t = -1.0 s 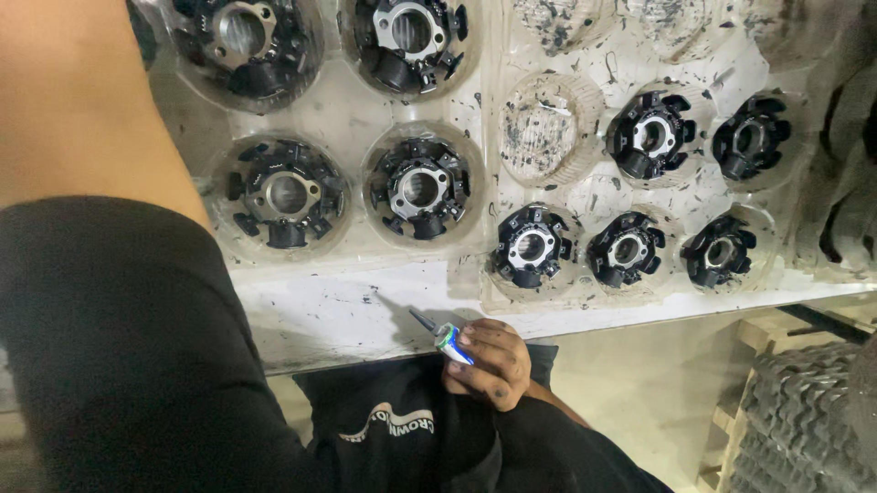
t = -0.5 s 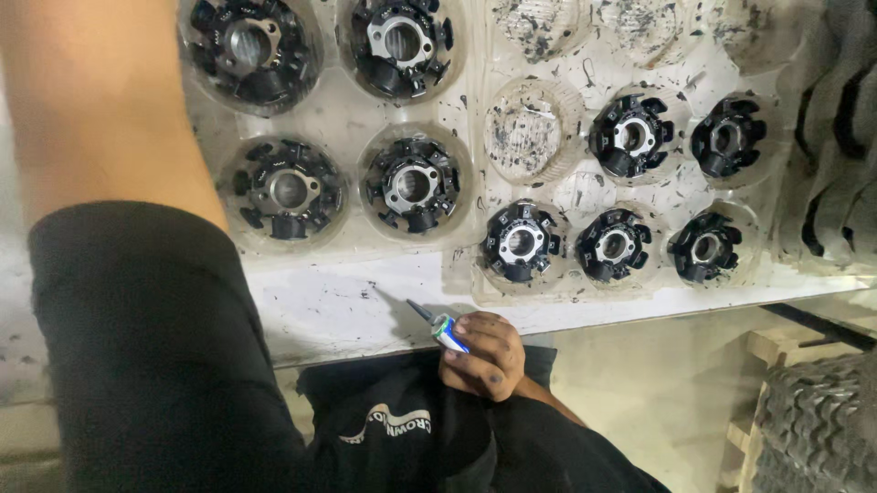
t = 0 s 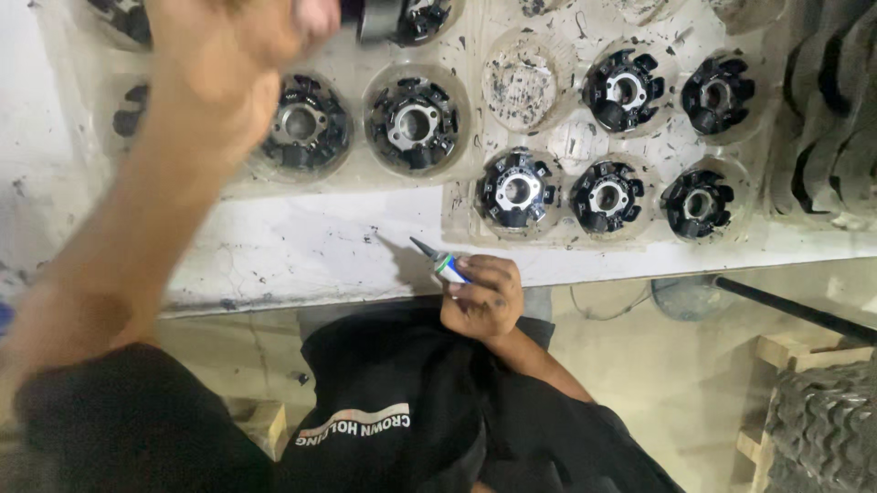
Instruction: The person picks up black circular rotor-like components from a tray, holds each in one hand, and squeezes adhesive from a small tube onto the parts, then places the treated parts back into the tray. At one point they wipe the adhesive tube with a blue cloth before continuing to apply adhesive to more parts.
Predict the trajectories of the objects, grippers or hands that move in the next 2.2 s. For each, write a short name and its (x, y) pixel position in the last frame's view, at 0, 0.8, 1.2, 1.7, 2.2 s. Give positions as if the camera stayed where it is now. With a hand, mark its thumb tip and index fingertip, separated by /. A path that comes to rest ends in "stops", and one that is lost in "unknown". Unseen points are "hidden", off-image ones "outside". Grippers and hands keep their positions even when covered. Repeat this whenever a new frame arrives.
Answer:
blue and white adhesive tube: (449, 268) (509, 373) (498, 384) stops
black rotor with metal hub: (367, 14) (402, 359) (417, 381) (418, 375) (401, 368)
left hand: outside (389, 403)/(408, 319) (413, 422)/(439, 339) (410, 408)/(432, 331) (352, 388)/(396, 326)
right hand: (452, 276)/(460, 285) (503, 366)/(533, 405) (504, 379)/(510, 416) stops

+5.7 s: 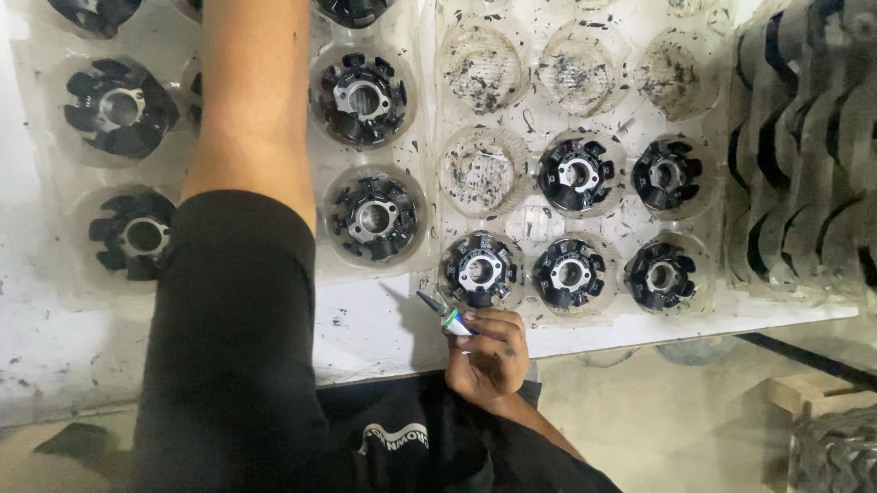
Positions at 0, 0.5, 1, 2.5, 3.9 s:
blue and white adhesive tube: (455, 323) (453, 318) (461, 311) outside (483, 488)
black rotor with metal hub: hidden hidden (432, 155) outside (388, 433)
right hand: (460, 330)/(469, 338) (454, 322)/(473, 332) (455, 312)/(472, 326) (473, 492)/outside (479, 466)/outside

